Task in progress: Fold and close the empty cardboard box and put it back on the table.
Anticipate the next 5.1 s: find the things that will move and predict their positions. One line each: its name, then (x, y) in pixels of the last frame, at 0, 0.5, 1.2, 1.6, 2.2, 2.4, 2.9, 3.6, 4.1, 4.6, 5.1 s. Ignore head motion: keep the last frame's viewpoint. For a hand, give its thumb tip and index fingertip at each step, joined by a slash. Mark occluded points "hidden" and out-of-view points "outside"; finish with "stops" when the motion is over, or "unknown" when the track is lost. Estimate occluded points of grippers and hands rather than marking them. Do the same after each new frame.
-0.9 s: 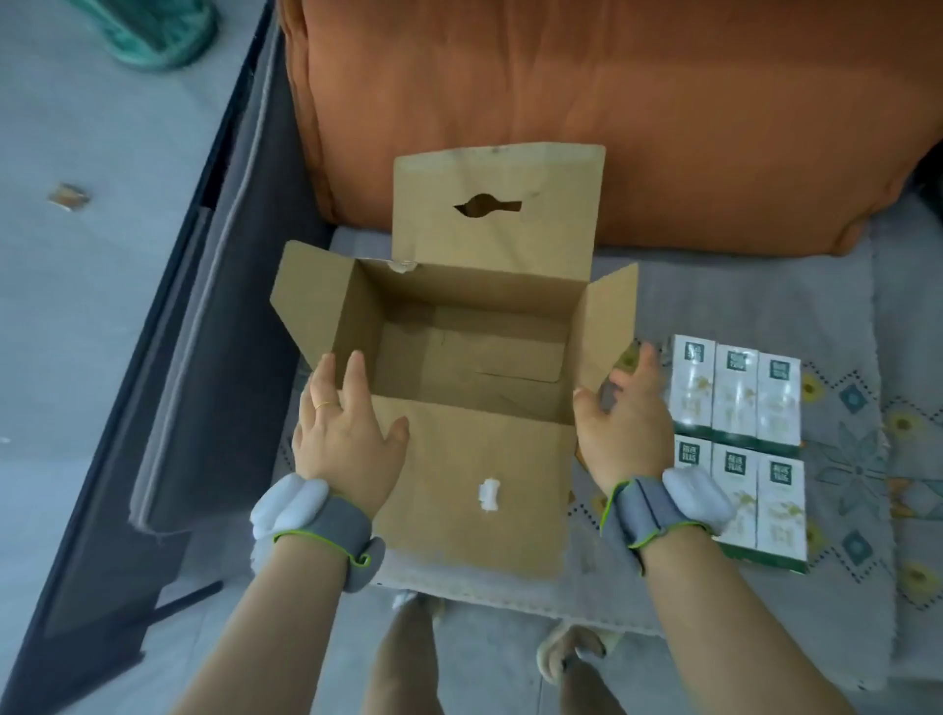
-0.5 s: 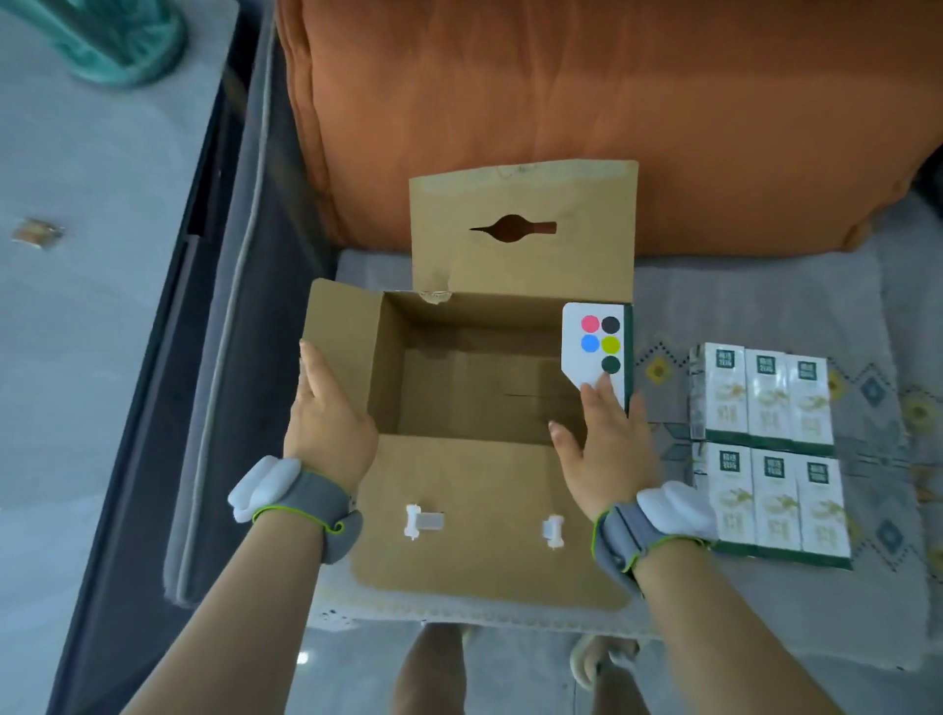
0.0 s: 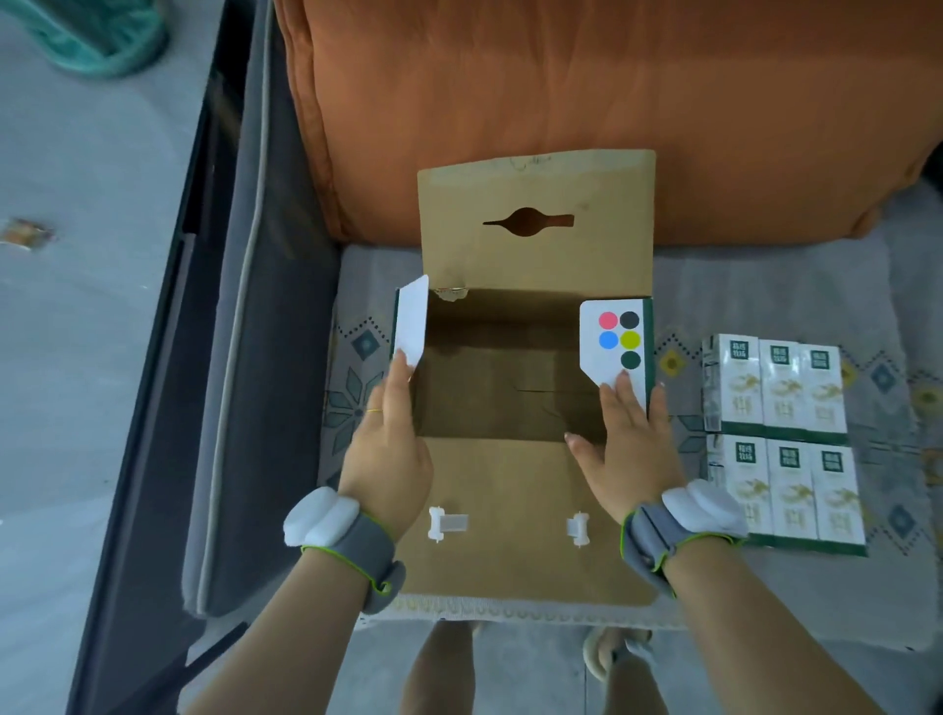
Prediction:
cardboard milk box: (519, 369) (518, 369) (520, 369) (521, 367) (524, 362) (520, 363) (527, 351) (524, 347) (532, 339) (564, 353) (538, 360)
left hand: (398, 435)/(398, 350) (383, 444)/(428, 382) (375, 505)/(391, 395) (402, 437)/(400, 409) (418, 369)/(369, 340) (429, 361)/(370, 309) (484, 278)/(440, 229) (562, 184)/(538, 142) (557, 144)/(543, 124) (495, 367)/(530, 337) (522, 374)/(538, 344)
right hand: (569, 427)/(606, 377) (575, 443)/(602, 384) (603, 419)/(612, 385) (647, 355)/(649, 330) (532, 413)/(557, 350) (521, 414)/(544, 350) (528, 401)/(541, 335) (538, 389)/(540, 323) (553, 384)/(558, 328) (706, 340)/(687, 317) (643, 397)/(651, 331)

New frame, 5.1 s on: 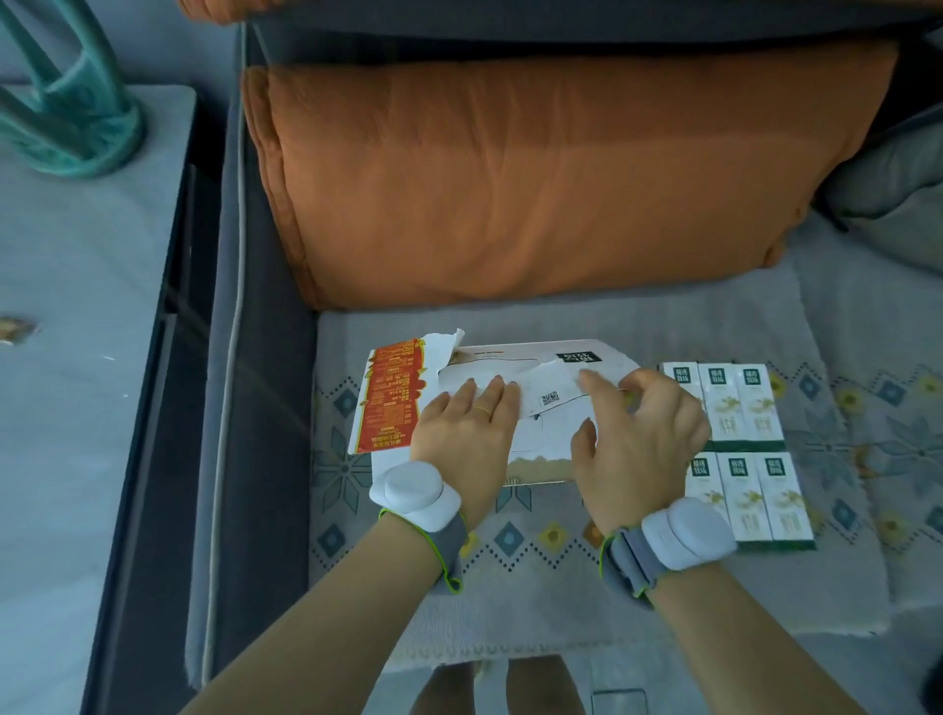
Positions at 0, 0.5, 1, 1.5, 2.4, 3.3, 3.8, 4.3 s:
cardboard milk box: (501, 410) (495, 409) (489, 409) (490, 411) (319, 317) outside outside outside
left hand: (486, 426)/(500, 395) (489, 450)/(504, 396) (456, 438)/(424, 395) (460, 420)/(382, 363) (277, 342)/(133, 249) outside outside outside
right hand: (592, 433)/(591, 378) (587, 452)/(578, 418) (546, 441)/(563, 397) (524, 428)/(571, 343) (363, 329)/(426, 198) outside outside outside

